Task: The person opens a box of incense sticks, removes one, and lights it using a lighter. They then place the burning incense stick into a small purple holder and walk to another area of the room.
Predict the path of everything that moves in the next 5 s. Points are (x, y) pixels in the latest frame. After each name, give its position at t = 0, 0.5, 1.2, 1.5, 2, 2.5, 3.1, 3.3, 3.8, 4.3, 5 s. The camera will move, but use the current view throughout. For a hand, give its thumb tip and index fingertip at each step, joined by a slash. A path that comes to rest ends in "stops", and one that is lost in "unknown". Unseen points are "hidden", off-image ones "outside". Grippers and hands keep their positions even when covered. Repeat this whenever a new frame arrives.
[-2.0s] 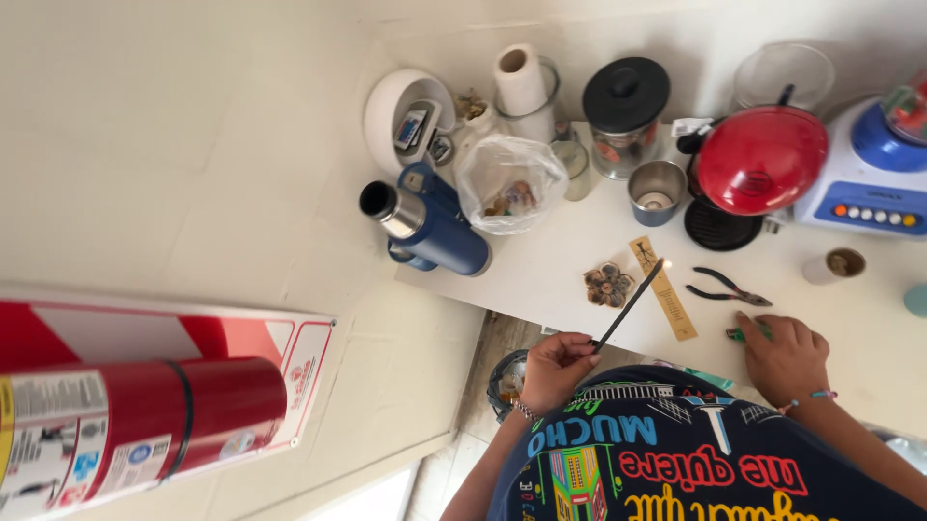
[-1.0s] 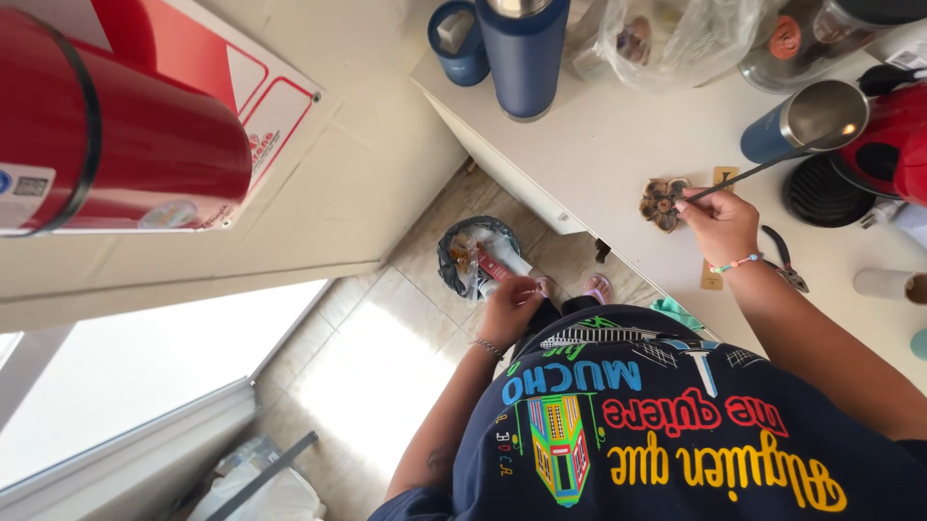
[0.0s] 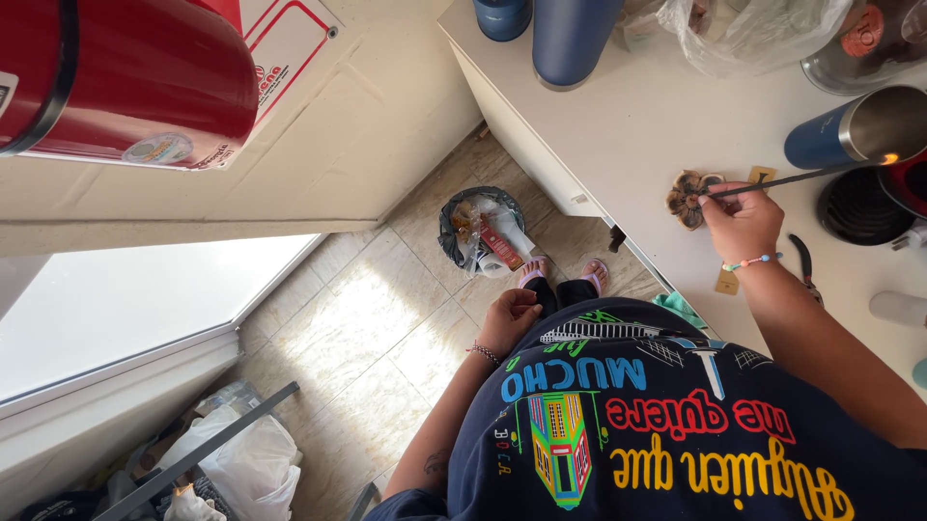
black incense stick: (797, 178) (739, 195) (733, 196) (730, 196) (743, 213) stops
small purple disc: hidden hidden hidden hidden hidden hidden hidden hidden hidden (819, 96) outside
left hand: (540, 309)/(535, 297) (541, 308)/(536, 296) (537, 305)/(532, 293) (538, 302)/(532, 290) (537, 303)/(531, 296) (524, 316)/(517, 306) (526, 319)/(516, 307) (527, 318)/(517, 307) (516, 307)/(511, 297) (665, 248)/(672, 233) outside
right hand: (704, 196)/(709, 192) (698, 202)/(697, 194) (697, 202)/(694, 196) (689, 210)/(695, 192) (792, 38)/(766, 32) (726, 29)/(721, 45) (696, 52)/(684, 38) (656, 35)/(648, 19) (643, 56)/(665, 27) (839, 108)/(800, 74) outside

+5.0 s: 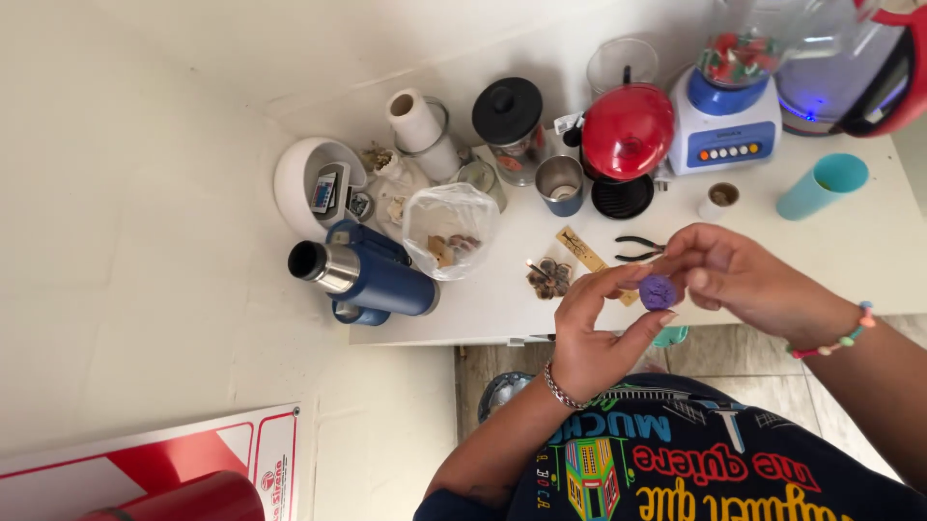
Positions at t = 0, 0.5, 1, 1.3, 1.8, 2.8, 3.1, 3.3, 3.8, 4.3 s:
green lighter: hidden hidden (720, 276) (803, 321) (841, 354) (791, 357) stops
small purple disc: (658, 292) (683, 299) (721, 308) (771, 317) (868, 335) (870, 355) (870, 351) (869, 348) (859, 350) (848, 353)
left hand: (665, 311)/(640, 269) (668, 311)/(672, 274) (724, 328)/(693, 286) (777, 339)/(744, 292) (877, 362)/(867, 313) (869, 379)/(868, 335) (867, 374)/(871, 331) (865, 371)/(871, 328) (858, 370)/(860, 328) (848, 376)/(849, 334)
right hand: (686, 277)/(669, 261) (680, 297)/(660, 277) (716, 270)/(703, 262) (809, 284)/(800, 339) (859, 322)/(831, 368) (823, 335)/(786, 372) (820, 330)/(784, 369) (818, 328)/(782, 366) (810, 329)/(776, 366) (818, 330)/(782, 369)

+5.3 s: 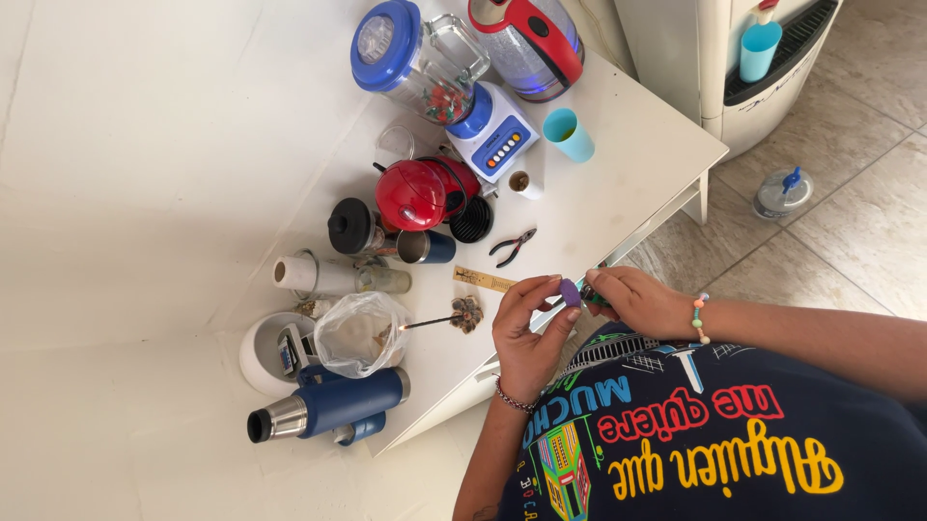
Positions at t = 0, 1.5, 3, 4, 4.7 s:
green lighter: (592, 295) hidden hidden (631, 282) (630, 288)
small purple disc: (569, 292) hidden hidden (615, 275) (616, 279)
right hand: (589, 271)/(593, 311) (614, 243)/(623, 276) (616, 268)/(618, 273) (636, 258)/(626, 300) (633, 260)/(625, 301)

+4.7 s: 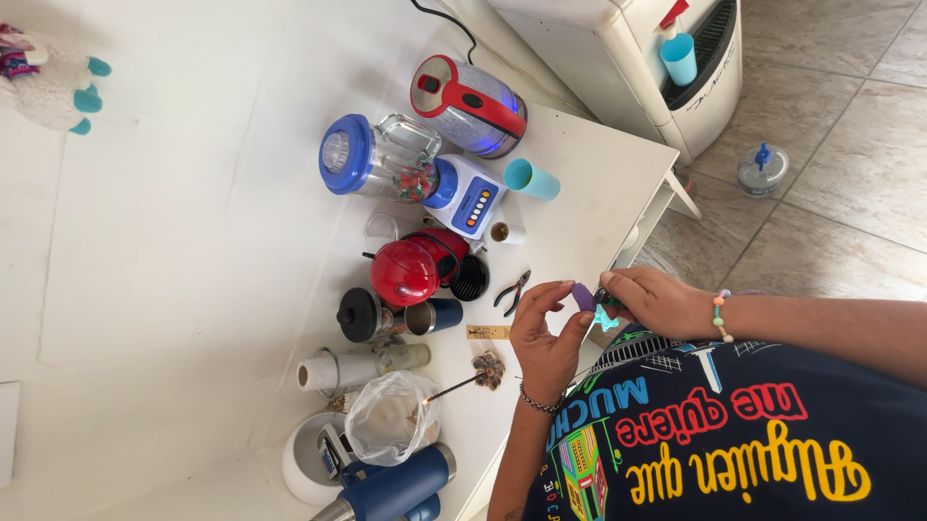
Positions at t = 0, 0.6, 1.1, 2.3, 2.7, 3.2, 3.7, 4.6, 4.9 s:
small purple disc: (584, 297) (584, 300) (583, 302) (581, 306) (584, 307) (581, 310) (579, 312) stops
left hand: (593, 311)/(569, 286) (593, 314)/(568, 289) (594, 317)/(569, 292) (592, 321)/(566, 297) (593, 321)/(569, 297) (591, 325)/(567, 300) (590, 327)/(565, 303) stops
right hand: (602, 274)/(609, 314) (603, 277)/(610, 318) (602, 279)/(609, 320) (601, 280)/(613, 324) (603, 290)/(614, 327) (599, 289)/(608, 328) (599, 292)/(608, 331) stops

